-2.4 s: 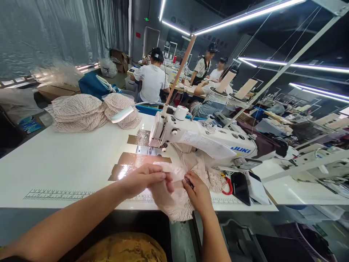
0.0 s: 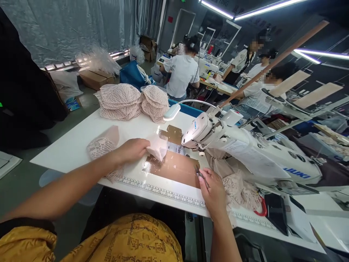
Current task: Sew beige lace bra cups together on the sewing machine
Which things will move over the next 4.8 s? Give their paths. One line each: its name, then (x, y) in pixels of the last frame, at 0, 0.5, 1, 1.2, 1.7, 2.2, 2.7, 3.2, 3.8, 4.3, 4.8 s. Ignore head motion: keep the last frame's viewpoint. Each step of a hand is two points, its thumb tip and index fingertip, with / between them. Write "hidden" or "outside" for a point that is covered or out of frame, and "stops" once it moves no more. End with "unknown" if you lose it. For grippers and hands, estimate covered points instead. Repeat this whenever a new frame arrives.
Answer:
beige lace bra cup: (104, 149) (104, 149) (99, 134) (100, 146) stops
beige lace bra cup: (156, 148) (166, 178) (264, 208) (144, 214) (160, 191) (171, 200) (173, 178) (169, 177) (165, 181) (168, 180) (164, 170)
left hand: (149, 149)/(149, 154) (149, 169)/(153, 165) (120, 156)/(123, 144) (138, 211)/(153, 182) (140, 184)/(139, 188) (163, 192)/(170, 177) (170, 176)/(170, 180) (170, 172)/(166, 181) (169, 176)/(162, 185) (164, 164)/(170, 175) (163, 179)/(169, 166)
right hand: (202, 177)/(198, 170) (178, 175)/(173, 163) (222, 208)/(203, 195) (151, 223)/(150, 226) (178, 195)/(179, 195) (175, 201)/(169, 201) (178, 169)/(174, 161) (176, 171)/(175, 182) (175, 176)/(178, 188) (182, 171)/(175, 177) (173, 168)/(168, 173)

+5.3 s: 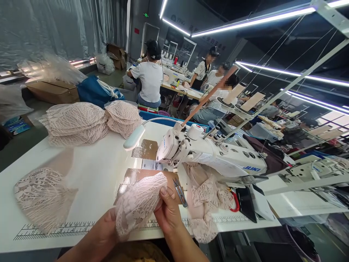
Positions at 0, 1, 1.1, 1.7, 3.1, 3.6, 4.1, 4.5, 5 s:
beige lace bra cup: (139, 204) (139, 218) (140, 220) (141, 228) (130, 220) (129, 222) (128, 223) (129, 222) (132, 224)
left hand: (132, 220)/(139, 212) (120, 204)/(130, 191) (123, 210)/(132, 195) (116, 213)/(111, 220) (131, 212)/(129, 213) (133, 212)/(129, 213) (135, 205)/(135, 209) (137, 204)/(135, 209) (141, 210)/(136, 211)
right hand: (161, 188)/(160, 188) (154, 208)/(149, 209) (154, 210)/(150, 211) (163, 215)/(158, 216) (138, 211)/(133, 212) (136, 204)/(138, 209) (135, 204)/(139, 209) (139, 205)/(139, 199) (142, 203)/(145, 207)

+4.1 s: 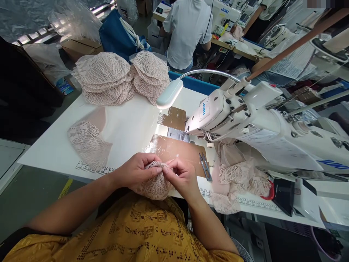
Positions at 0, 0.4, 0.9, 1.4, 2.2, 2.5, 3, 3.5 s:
beige lace bra cup: (156, 181) (157, 182) (162, 185) (154, 147) (171, 143) (168, 142) (171, 136) (169, 133)
left hand: (163, 169)/(162, 172) (165, 168)/(162, 172) (170, 175)/(164, 174) (152, 133)/(146, 137) (186, 156)/(181, 161) (179, 146)/(181, 143) (181, 142)/(184, 140) (178, 139)/(183, 134)
right hand: (163, 168)/(165, 172) (167, 170)/(166, 164) (170, 169)/(172, 173) (190, 159)/(188, 157) (186, 154)/(179, 152) (188, 150)/(179, 144) (189, 150)/(180, 142) (190, 147)/(184, 141)

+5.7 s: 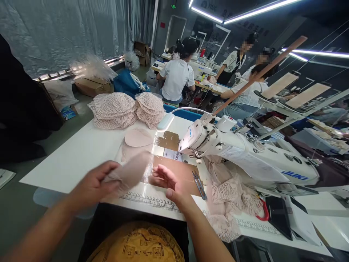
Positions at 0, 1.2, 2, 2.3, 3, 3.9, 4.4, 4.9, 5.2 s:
beige lace bra cup: (130, 172) (164, 201) (204, 230) (197, 202) (155, 210) (158, 208) (165, 206) (169, 199) (166, 195)
beige lace bra cup: (137, 143) (137, 143) (128, 147) (96, 153) stops
left hand: (118, 179)/(119, 173) (161, 194)/(169, 194) (134, 164)/(134, 156) (115, 174)/(118, 155) (150, 209)/(156, 202) (149, 193)/(166, 192) (154, 195)/(157, 169) (153, 195)/(163, 192) (159, 197)/(164, 187)
right hand: (167, 191)/(156, 168) (171, 189)/(167, 183) (221, 233)/(203, 209) (186, 228)/(181, 221) (164, 216)/(163, 216) (161, 198)/(169, 203) unknown

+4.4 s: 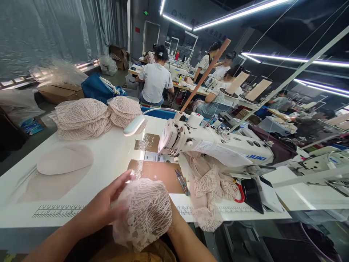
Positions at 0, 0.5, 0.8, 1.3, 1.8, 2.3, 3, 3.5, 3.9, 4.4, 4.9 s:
beige lace bra cup: (143, 213) (148, 204) (146, 200) (136, 192) (136, 192) (137, 193) (144, 191) (140, 194) (131, 214) (132, 207) (132, 206)
left hand: (127, 204)/(134, 175) (128, 205)/(141, 198) (136, 205)/(143, 192) (134, 201)/(138, 188) (133, 203)/(139, 194) (134, 201)/(139, 185) (131, 201)/(135, 200) (137, 221)/(140, 213) (123, 221)/(132, 189) (133, 206)/(133, 205) (128, 192)/(129, 196)

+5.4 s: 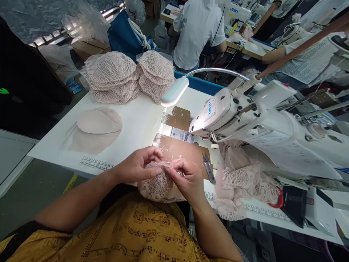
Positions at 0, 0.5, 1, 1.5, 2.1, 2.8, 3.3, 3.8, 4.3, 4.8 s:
beige lace bra cup: (159, 182) (161, 185) (162, 184) (166, 135) (167, 138) (171, 133) (169, 132) (171, 138) (167, 136) (170, 168)
left hand: (161, 171)/(160, 166) (165, 173)/(167, 174) unknown
right hand: (166, 167)/(169, 173) (167, 168)/(169, 172) (177, 163)/(175, 164) (194, 153)/(188, 151) (189, 153)/(182, 148) (192, 150)/(185, 142) (192, 152)/(184, 143) (192, 151)/(184, 145) (191, 151)/(184, 147) (188, 151)/(182, 150)

